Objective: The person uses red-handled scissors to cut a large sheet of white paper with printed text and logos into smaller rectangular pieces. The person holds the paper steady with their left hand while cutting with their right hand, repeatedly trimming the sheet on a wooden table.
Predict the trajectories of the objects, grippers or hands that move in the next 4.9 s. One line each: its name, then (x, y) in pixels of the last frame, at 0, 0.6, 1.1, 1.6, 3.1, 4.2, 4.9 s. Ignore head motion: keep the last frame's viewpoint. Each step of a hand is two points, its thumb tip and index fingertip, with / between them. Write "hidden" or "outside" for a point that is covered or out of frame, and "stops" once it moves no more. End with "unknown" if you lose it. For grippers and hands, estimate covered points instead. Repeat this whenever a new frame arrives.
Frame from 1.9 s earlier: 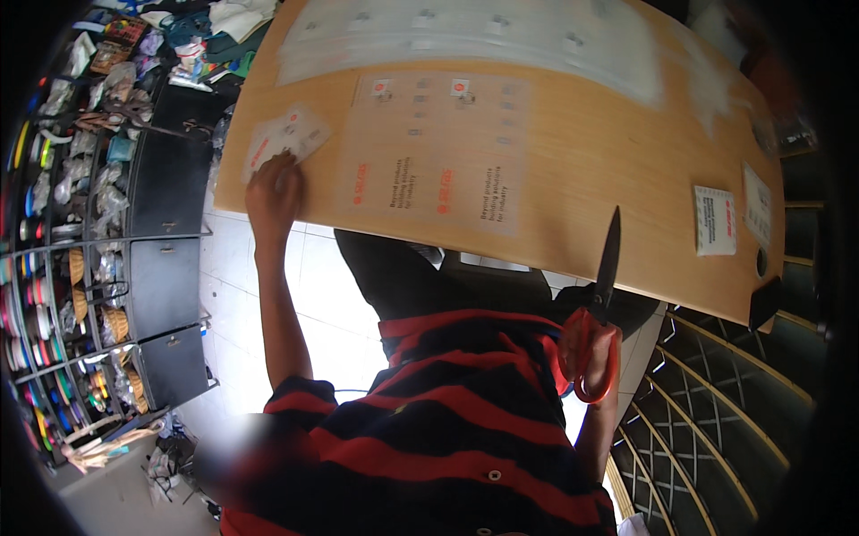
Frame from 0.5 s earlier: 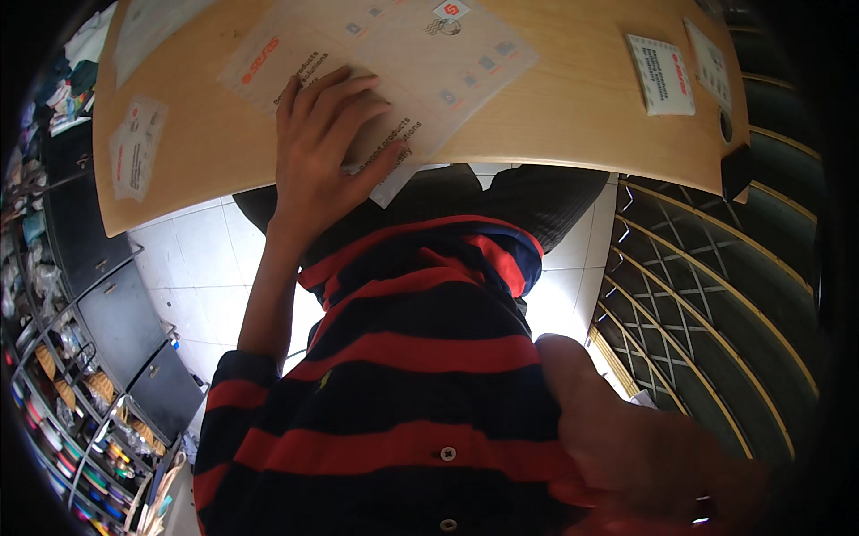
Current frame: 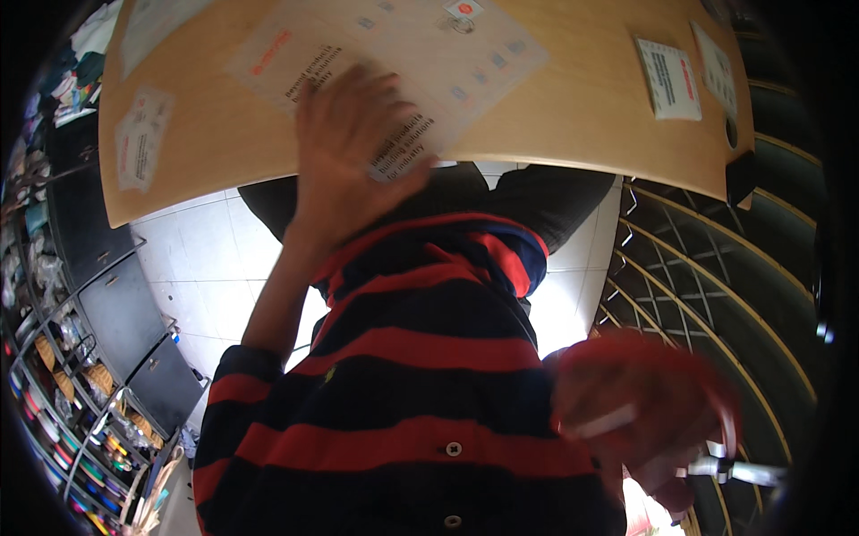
red-handled scissors: (705, 462) (504, 258) (497, 245) (497, 244) (489, 209) (484, 189) (478, 175)
translucent printed sheet: (389, 67) (408, 67) (412, 72) (411, 70) (429, 79) (441, 89) (434, 87)
left hand: (420, 153)/(417, 115) (401, 180)/(417, 159) (403, 188)/(425, 167) (409, 189)/(426, 172) (423, 209)/(442, 198) (432, 223)/(446, 214) (427, 230)/(440, 217)
right hand: (693, 391)/(581, 363) (510, 283)/(500, 293) (495, 253)/(494, 285) (492, 246)/(498, 291) (480, 211)/(505, 272) (482, 184)/(487, 253) (477, 168)/(482, 240)

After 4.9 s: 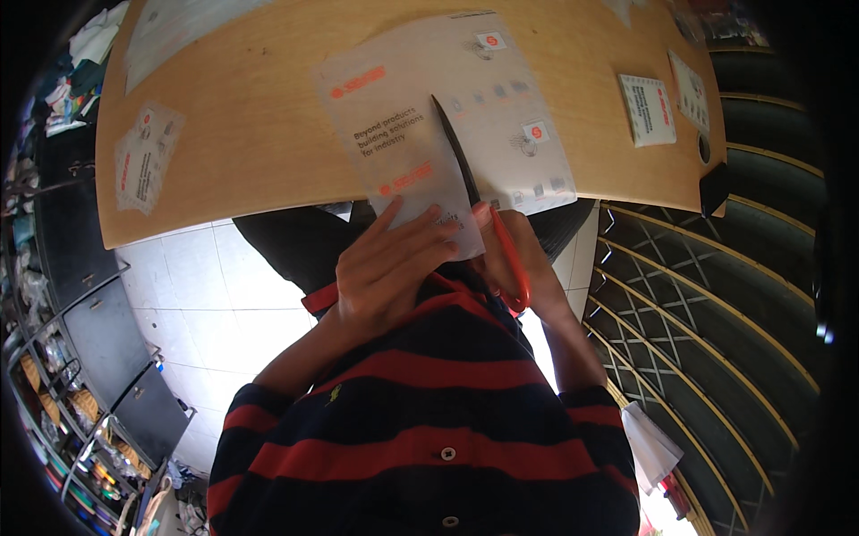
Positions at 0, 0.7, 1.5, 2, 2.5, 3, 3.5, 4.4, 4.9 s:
red-handled scissors: (478, 205) (479, 188) (475, 167) (469, 140) (454, 67) (530, 130) (495, 262) (488, 250) (486, 240)
translucent printed sheet: (446, 127) (447, 136) (446, 138) (447, 130) (521, 80) stops
translucent paper piece with logo and text: hidden hidden hidden hidden (389, 155) (286, 104) (324, 148) (355, 175) (355, 182)
left hand: (435, 258)/(448, 246) (425, 265)/(447, 254) (437, 282)/(449, 268) (427, 277)/(446, 267) (381, 257)/(398, 255) (269, 165)/(265, 155) (384, 191)/(379, 139) (419, 203)/(430, 191) (422, 209)/(427, 200)
right hand: (479, 200)/(482, 264) (483, 186)/(504, 258) (478, 161)/(500, 237) (470, 120)/(507, 209) (439, 34)/(495, 127) (561, 113)/(528, 190) (516, 282)/(484, 309) (482, 256)/(491, 295) (474, 249)/(492, 291)

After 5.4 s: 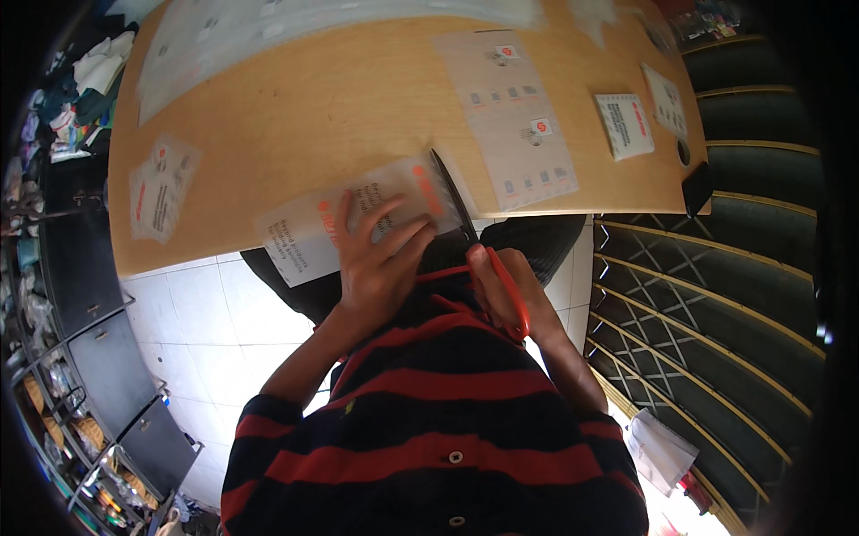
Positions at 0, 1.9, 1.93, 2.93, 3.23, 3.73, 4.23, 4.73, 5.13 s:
red-handled scissors: (474, 241) (449, 273) (448, 273) (423, 252) (410, 234) (474, 240) (509, 253) (482, 262) (478, 260)
translucent paper piece with logo and text: (362, 217) (347, 193) (347, 193) (365, 200) (325, 217) (321, 175) (249, 184) (269, 185) (268, 174)
translucent paper piece with logo and text: hidden hidden hidden hidden (418, 170) (409, 156) (326, 233) (342, 241) (340, 220)
left hand: (420, 242)/(430, 232) (383, 236)/(386, 224) (383, 236)/(386, 224) (390, 249)/(395, 236) (385, 250)/(386, 241) (401, 218)/(411, 177) (234, 218)/(248, 192) (341, 252)/(339, 198) (318, 238)/(324, 198)
right hand: (476, 243)/(492, 303) (446, 296)/(457, 312) (445, 293)/(457, 313) (422, 252)/(447, 309) (403, 235)/(430, 286) (472, 247)/(457, 286) (511, 258)/(492, 304) (488, 264)/(475, 312) (474, 283)/(470, 312)

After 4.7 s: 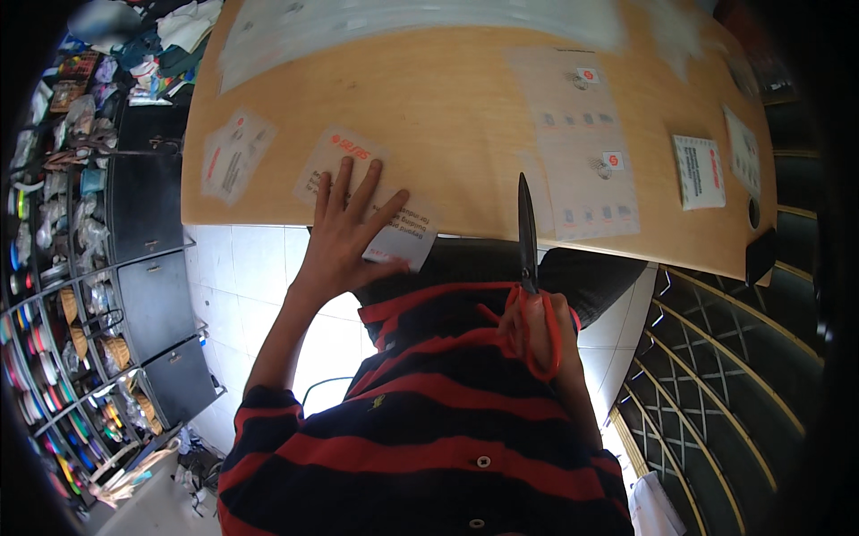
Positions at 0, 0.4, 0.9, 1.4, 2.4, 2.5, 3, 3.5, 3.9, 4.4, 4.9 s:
red-handled scissors: (530, 285) (527, 282) (523, 285) (515, 286) (599, 281) (602, 281) (620, 327) (604, 315) (595, 309) (561, 331) (542, 321)
translucent printed sheet: (577, 138) (577, 138) (577, 138) (577, 138) (577, 138) (577, 138) (577, 138) (567, 152) (569, 145) (500, 175) (494, 168)
translucent paper piece with logo and text: (338, 169) (339, 158) (326, 155) (189, 156) (236, 153) stops
translucent paper piece with logo and text: (400, 234) (402, 214) (361, 199) (189, 160) hidden hidden hidden hidden hidden hidden hidden
thin paper offcut strip: (540, 191) (540, 191) (540, 191) (540, 191) (509, 203) (530, 99) (675, 41) hidden hidden hidden hidden
left hand: (398, 245)/(404, 194) (378, 226)/(391, 190) (358, 212)/(360, 169) (181, 190)/(172, 173) (477, 190)/(500, 179) (519, 109)/(547, 94) (667, 76)/(669, 55) (544, 174)/(579, 162) (538, 244)/(564, 222) (379, 175)/(406, 164) (475, 164)/(472, 100)
right hand: (534, 289)/(512, 333) (518, 304)/(507, 331) (516, 297)/(505, 330) (503, 299)/(506, 332) (598, 295)/(567, 323) (602, 295)/(571, 321) (623, 339)/(578, 352) (604, 343)/(574, 341) (597, 353)/(568, 340) (553, 378)/(536, 345) (532, 359)/(523, 344)

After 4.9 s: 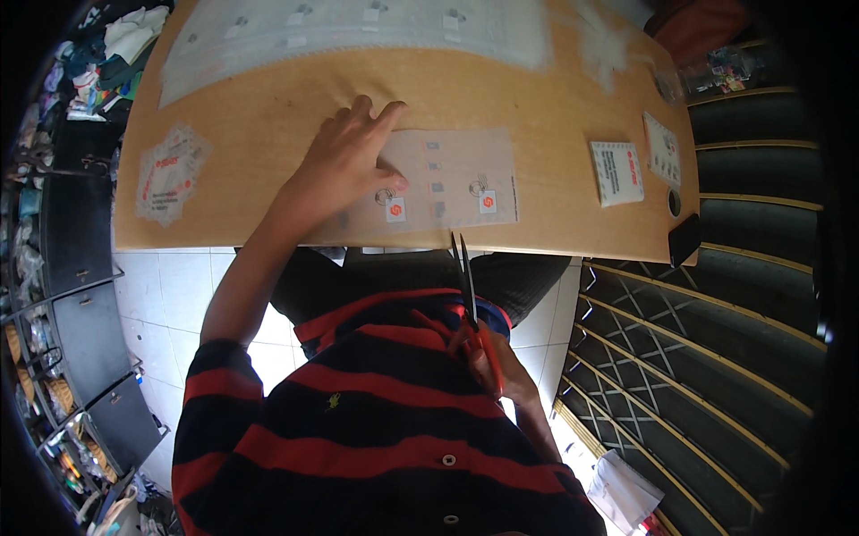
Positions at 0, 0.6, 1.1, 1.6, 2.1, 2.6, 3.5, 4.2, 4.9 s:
red-handled scissors: (474, 322) (459, 305) (461, 288) (465, 279) (466, 278) (467, 274) (467, 262) (465, 261) (459, 256)
translucent printed sheet: (419, 182) (429, 171) (466, 143) (463, 154) (462, 155) (464, 165) (470, 178) (461, 200) (454, 207)
left hand: (400, 180)/(398, 120) (428, 138)/(436, 112) (442, 113)/(442, 112) (448, 125)/(450, 123) (448, 126)/(451, 124) (456, 141)/(456, 137) (451, 153)/(449, 141) (451, 171)/(442, 169) (438, 180)/(432, 177)
right hand: (471, 357)/(459, 345) (458, 341)/(448, 325) (467, 323)/(447, 320) (463, 313)/(452, 300) (462, 298)/(458, 307) (461, 293)/(462, 309) (459, 279)/(462, 300) (464, 273)/(457, 303) (463, 264)/(455, 305)

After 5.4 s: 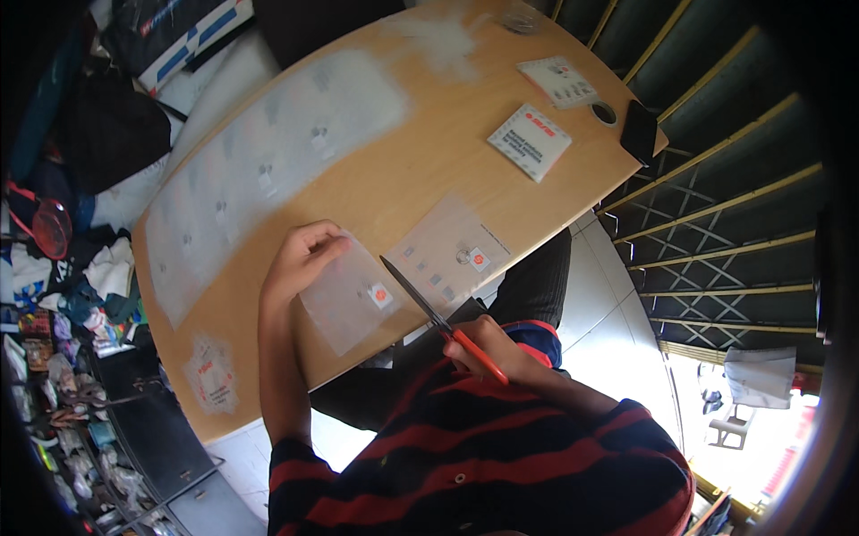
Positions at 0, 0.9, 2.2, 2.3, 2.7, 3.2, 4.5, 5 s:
red-handled scissors: (447, 327) (526, 296) (487, 305) (485, 305) (491, 304) (486, 305) (505, 304) (499, 137)
translucent printed sheet: (346, 292) (196, 396) hidden hidden hidden hidden hidden hidden
translucent paper piece with stamp logo: (450, 252) (335, 287) (202, 388) (202, 388) (202, 388) (202, 388) (202, 388) hidden
large translucent printed sheet: hidden hidden hidden hidden (268, 158) (277, 143) (108, 175) (216, 254)
left hand: (353, 246)/(348, 251) (294, 328)/(286, 298) unknown
right hand: (442, 348)/(462, 357) (517, 312)/(516, 334) (476, 325)/(487, 343) (477, 326)/(487, 343) (477, 318)/(487, 339) (471, 321)/(483, 336) (481, 328)/(493, 338) (434, 214)/(471, 204)

